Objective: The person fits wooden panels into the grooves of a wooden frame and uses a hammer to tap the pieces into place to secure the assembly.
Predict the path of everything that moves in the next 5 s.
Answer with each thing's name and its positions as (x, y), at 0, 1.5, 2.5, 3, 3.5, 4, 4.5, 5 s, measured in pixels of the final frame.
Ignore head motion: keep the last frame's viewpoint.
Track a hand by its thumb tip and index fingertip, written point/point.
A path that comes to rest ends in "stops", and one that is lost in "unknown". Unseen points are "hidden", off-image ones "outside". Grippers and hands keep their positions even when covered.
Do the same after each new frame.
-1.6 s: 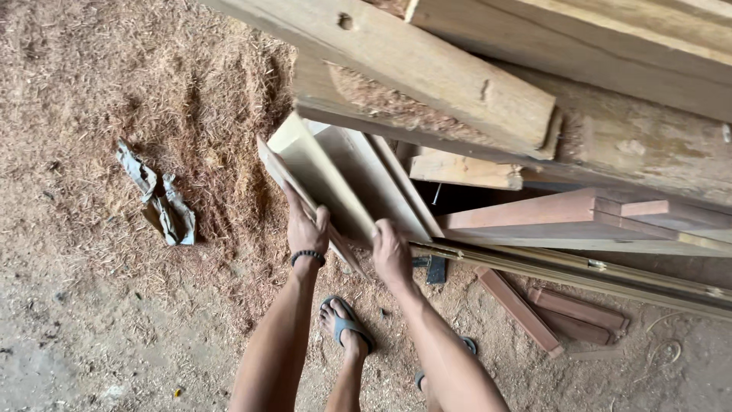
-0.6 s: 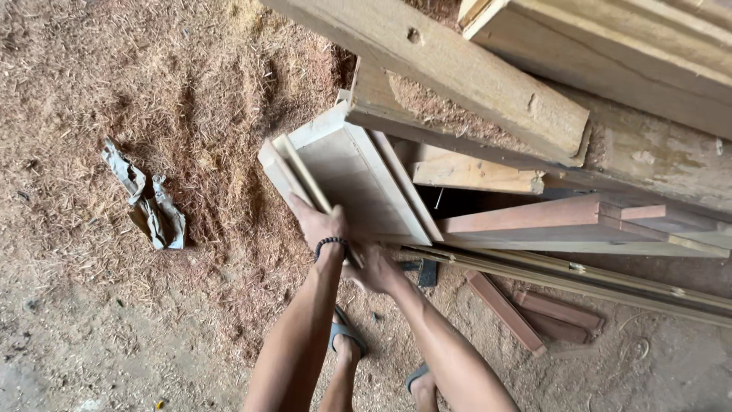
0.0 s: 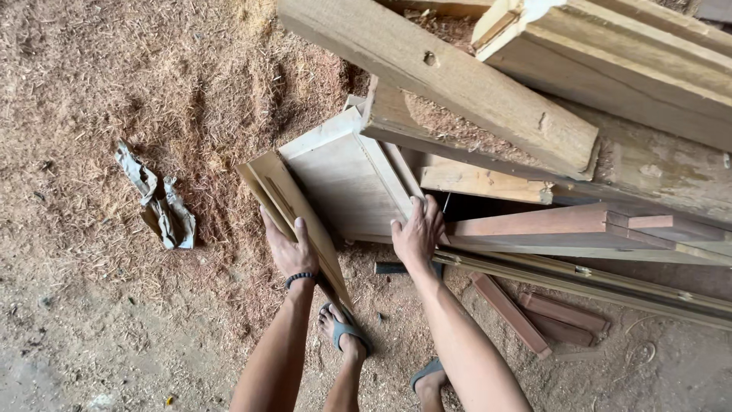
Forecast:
pale wooden panel with a knot hole: (300, 220) (305, 218) (321, 277) (513, 367) (678, 391) (688, 395) (658, 378) (673, 396)
darker brown wooden panel: (280, 223) (292, 225) (305, 315) (520, 402) hidden hidden hidden (675, 357)
left hand: (298, 223)/(260, 213) (325, 229)/(275, 209) (326, 311)/(271, 315) (521, 400)/(475, 402) (676, 406)/(634, 382) (664, 386)/(641, 365) (612, 377)/(605, 354) (665, 395)/(653, 388)
right hand: (398, 230)/(414, 206) (396, 227)/(408, 204) (372, 325)/(348, 329) (541, 407)/(524, 406) outside outside (629, 406)/outside outside

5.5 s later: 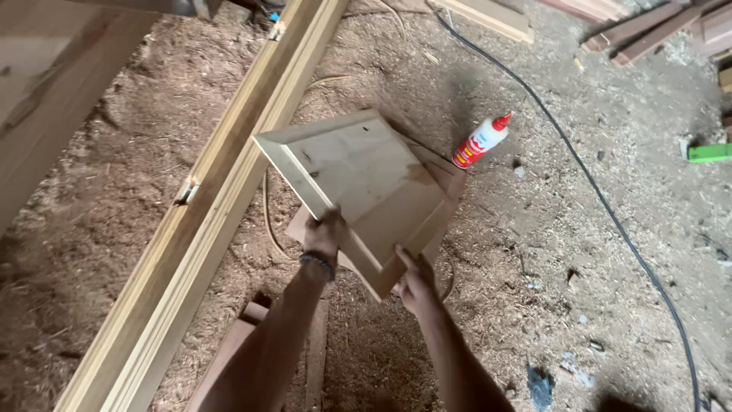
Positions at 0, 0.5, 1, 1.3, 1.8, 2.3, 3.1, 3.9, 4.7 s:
pale wooden panel with a knot hole: (360, 192) (275, 191) outside outside outside outside outside outside outside
left hand: (341, 211)/(334, 208) (151, 277)/(156, 285) outside unknown
right hand: (399, 249)/(411, 255) (390, 201)/(394, 194) (71, 269)/(70, 247) outside outside outside outside outside outside

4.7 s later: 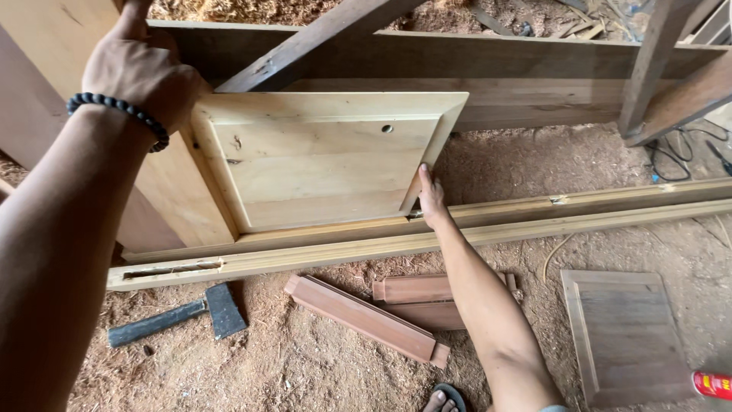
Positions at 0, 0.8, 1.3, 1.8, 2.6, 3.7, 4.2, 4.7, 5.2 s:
pale wooden panel with a knot hole: (326, 160) (338, 154) (338, 150) (338, 147) (334, 155) (339, 156) (349, 157) (356, 139) (366, 116)
dark metal hammer: (194, 314) (194, 314) (79, 329) (209, 310) (568, 17) (302, 298) (309, 291) stops
left hand: (170, 103)/(181, 124) (237, 82)/(241, 92) unknown
right hand: (425, 171)/(427, 176) (275, 263)/(292, 236) (186, 329)/(199, 317) (229, 325)/(244, 304) (499, 60)/(520, 36) (305, 322)/(311, 315) (334, 294)/(297, 295) (450, 136)/(481, 131) (492, 50)/(483, 70)

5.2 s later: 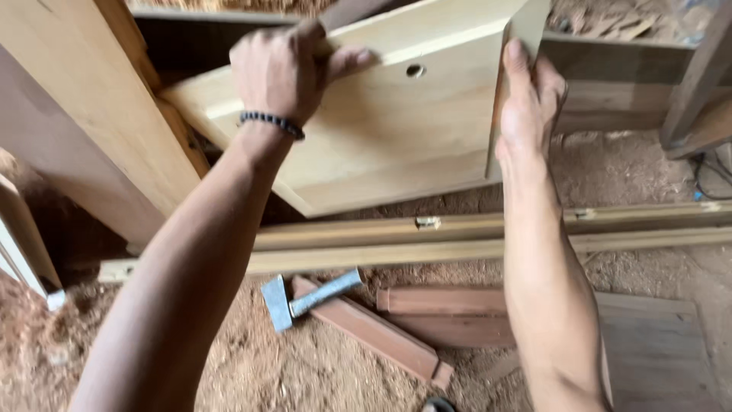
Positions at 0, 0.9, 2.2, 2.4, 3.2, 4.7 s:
pale wooden panel with a knot hole: (372, 120) (557, 180) (382, 130) (374, 144) (346, 158) (346, 154)
dark metal hammer: (307, 300) (307, 300) (307, 300) (307, 300) (307, 300) (341, 220)
left hand: (376, 62)/(314, 67) (383, 194)/(372, 235) (258, 71)/(231, 19) (266, 98)/(206, 78) (210, 87)/(213, 85) (220, 95)/(215, 83)
right hand: (515, 52)/(505, 74) outside (479, 142)/(487, 133) (467, 156)/(477, 161) (446, 169)/(455, 158) (357, 245)/(361, 227)

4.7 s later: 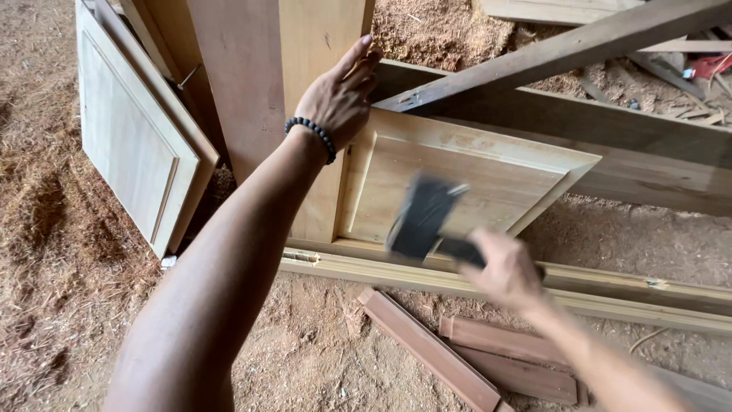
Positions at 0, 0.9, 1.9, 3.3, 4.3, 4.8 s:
pale wooden panel with a knot hole: (457, 183) (429, 190) (394, 192) (421, 190) (352, 178) (352, 178)
dark metal hammer: (446, 238) (533, 188) (539, 255) (493, 120) (614, 242) (541, 295)
left hand: (367, 118)/(362, 108) (364, 137)/(364, 107) (418, 171)/(412, 132) (404, 173)/(396, 121) (411, 192)/(405, 127) (489, 344)/(493, 327)
right hand: (453, 264)/(458, 249) (522, 226)/(534, 208) (521, 279)/(527, 275) (510, 158)/(510, 139) (592, 278)/(601, 271) (531, 328)/(536, 319)

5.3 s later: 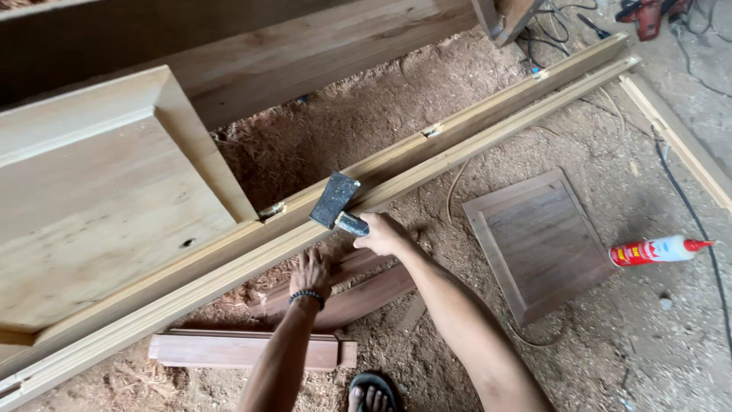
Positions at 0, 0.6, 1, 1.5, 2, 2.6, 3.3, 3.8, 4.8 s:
dark metal hammer: (347, 217) (371, 211) (376, 183) (386, 169) (398, 174) (417, 198) (370, 229) (370, 213) (307, 137)
short reddish wooden rail: (332, 275) (306, 285) (307, 259) (311, 238) (319, 239) (363, 241) (336, 265) stops
short reddish wooden rail: (366, 298) (366, 298) (366, 298) (366, 298) (366, 298) (366, 298) (358, 290) (321, 223) (267, 105)
left hand: (329, 295)/(326, 267) (316, 281)/(318, 278) (306, 270)/(310, 269) (303, 266)/(310, 256) (309, 261)/(314, 250) (359, 250)/(359, 242) (350, 328)/(344, 290) (325, 234)/(336, 220) (261, 85)/(223, 56)
right hand: (354, 249)/(360, 241) (362, 233)/(371, 231) (358, 210)/(372, 206) (355, 192)/(373, 186) (366, 196)/(382, 191) (397, 228)/(412, 221) (374, 263)/(383, 249) (358, 252)/(366, 236) (288, 159)/(301, 147)

